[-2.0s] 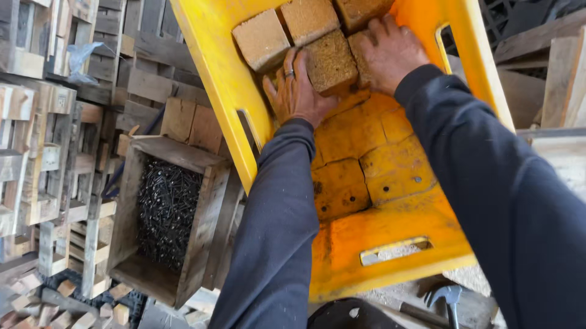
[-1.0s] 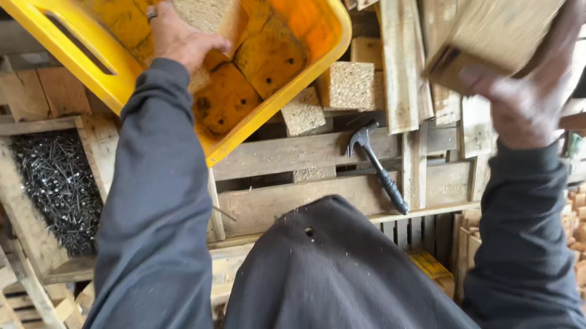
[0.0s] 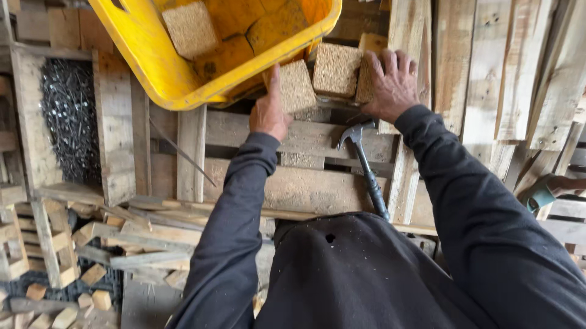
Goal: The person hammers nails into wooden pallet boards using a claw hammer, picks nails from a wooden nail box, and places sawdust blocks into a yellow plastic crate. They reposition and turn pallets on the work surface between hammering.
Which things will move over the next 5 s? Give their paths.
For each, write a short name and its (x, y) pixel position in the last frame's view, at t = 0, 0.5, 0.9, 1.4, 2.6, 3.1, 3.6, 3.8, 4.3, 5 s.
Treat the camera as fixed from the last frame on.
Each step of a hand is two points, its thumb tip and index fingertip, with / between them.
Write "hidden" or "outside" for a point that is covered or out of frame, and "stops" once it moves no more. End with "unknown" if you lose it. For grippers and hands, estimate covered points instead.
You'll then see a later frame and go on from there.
yellow plastic crate: (220, 32) (220, 32) (220, 32) (220, 32) (220, 32) (220, 32) (220, 32) (220, 32) (220, 32) (255, 9)
sawdust block: outside outside outside outside outside (167, 95) (296, 208) (291, 198) stops
sawdust block: outside outside outside outside outside (190, 31) (327, 178) (324, 170) (308, 165) (308, 165)
sawdust block: (190, 29) (190, 29) (190, 29) (190, 29) (357, 160) (332, 189) (350, 205) (345, 195) (348, 201) (348, 201)
left hand: (288, 117)/(272, 63) (277, 109)/(277, 60) (301, 119)/(294, 68) outside outside (172, 84)/outside (321, 195)/(322, 160) (316, 173)/(316, 149) outside outside
right hand: (364, 113)/(370, 52) (358, 111)/(365, 42) (354, 117)/(374, 73) (214, 58)/(199, 23) (353, 159)/(379, 130) (323, 210)/(347, 175) (336, 224)/(361, 190) (330, 202)/(348, 173) (276, 66)/(270, 37) (262, 48)/(262, 40)

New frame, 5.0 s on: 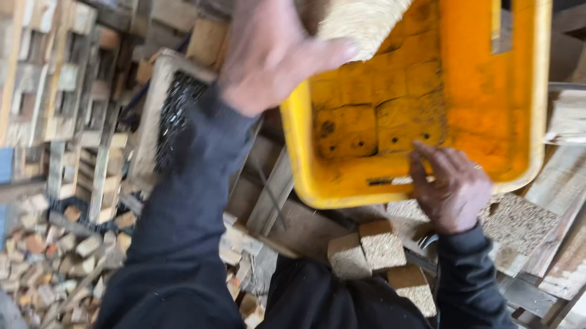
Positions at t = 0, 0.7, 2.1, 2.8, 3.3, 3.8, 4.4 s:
yellow plastic crate: (412, 101) (385, 55) outside outside outside outside outside
sawdust block: (357, 24) hidden hidden hidden hidden hidden (283, 163)
left hand: (331, 62)/(313, 1) (290, 117)/(265, 86) unknown
right hand: (413, 156)/(416, 148) (520, 154)/outside outside outside outside outside outside

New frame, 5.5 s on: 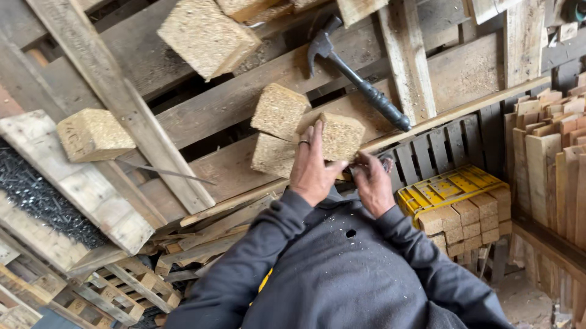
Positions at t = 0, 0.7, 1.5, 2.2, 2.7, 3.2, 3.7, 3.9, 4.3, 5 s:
sawdust block: (279, 111) (279, 111) (279, 111) (279, 111) (279, 111) (279, 111) (278, 105) (327, 118) (355, 120) (353, 120)
sawdust block: (335, 136) (389, 140) (463, 87) (475, 87) (492, 79) stops
left hand: (346, 161)/(316, 118) (383, 142)/(384, 132) (471, 105)/(445, 52) (457, 111)/(487, 47) (464, 111)/(451, 78) (293, 152)/(235, 131) (295, 160)/(250, 121) (288, 167)/(248, 124) (271, 153)/(227, 130) (249, 154)/(281, 120)
right hand: (356, 167)/(360, 151) (411, 171)/(403, 162) (433, 186)/(426, 178) (426, 185)/(419, 177) (426, 181)/(420, 174) (317, 138)/(315, 118) (281, 126)/(279, 66) (326, 135)/(330, 85) (346, 132)/(369, 90) (344, 128)/(368, 82)

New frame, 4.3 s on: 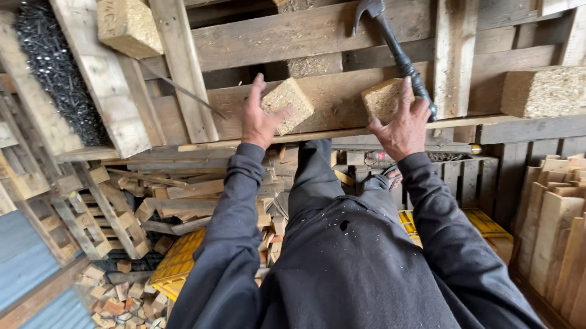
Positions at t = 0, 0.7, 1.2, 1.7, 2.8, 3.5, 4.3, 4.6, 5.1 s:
sawdust block: (287, 105) (290, 105) (284, 91) (303, 102) (297, 126) stops
sawdust block: (386, 101) (385, 98) (386, 99) (386, 100) (399, 104) (380, 115) (389, 118) (399, 115) (426, 112)
claw hammer: (396, 53) (396, 53) (396, 53) (396, 53) (396, 53) (396, 53) (393, 44) (389, 40) (414, 40)
left hand: (292, 108)/(256, 73) (269, 106)/(312, 79) (285, 71)/(268, 80) (322, 101)/(283, 79) (392, 115)/(377, 82) (340, 128)/(384, 93) (367, 114)/(350, 106) (381, 119)/(363, 97) (402, 122)/(391, 86)
right hand: (371, 116)/(409, 76) (372, 110)/(412, 64) (368, 110)/(406, 64) (365, 112)/(405, 67) (418, 159)/(420, 149) (413, 158)/(412, 152) (384, 77)/(400, 54) (396, 71)/(399, 54) (538, 73)/(560, 54)

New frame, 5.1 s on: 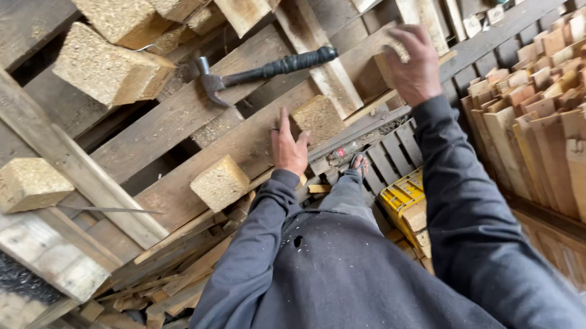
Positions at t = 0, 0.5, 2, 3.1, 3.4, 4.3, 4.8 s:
wooden pallet board: hidden hidden outside outside (355, 83) (338, 121) (328, 120)
left hand: (311, 130)/(285, 105) (353, 128)/(318, 89) outside (225, 131)/(166, 82) (270, 202)/(256, 166) (350, 130)/(336, 85) (387, 113)/(376, 68)
right hand: (383, 46)/(389, 25) (383, 84)/(404, 29) (288, 134)/(283, 125) outside outside (393, 113)/(420, 75) (375, 107)/(413, 80)

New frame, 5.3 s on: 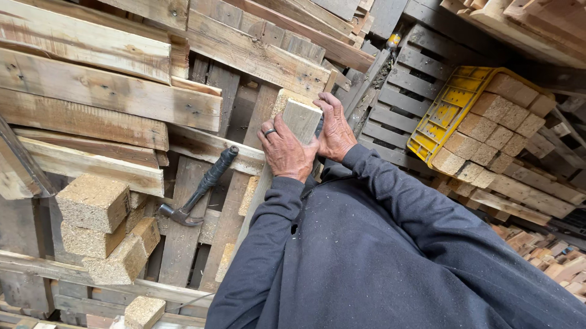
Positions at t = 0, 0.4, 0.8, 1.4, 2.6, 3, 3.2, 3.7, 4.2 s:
sawdust block: (249, 196) (249, 196) (249, 196) (232, 185) hidden hidden hidden hidden hidden
wooden pallet board: (266, 181) (266, 181) (267, 181) (197, 289) stops
handful of nails: hidden hidden hidden hidden hidden hidden outside (180, 319) outside
left hand: (316, 138)/(278, 114) (319, 136)/(279, 111) (319, 131)/(281, 106) (243, 190)/(225, 181) outside outside outside outside outside
right hand: (301, 142)/(315, 99) (303, 139)/(316, 98) (299, 134)/(312, 91) (325, 145)/(326, 139) outside (189, 327)/outside (190, 322)/(187, 327) (185, 316)/(184, 316) outside

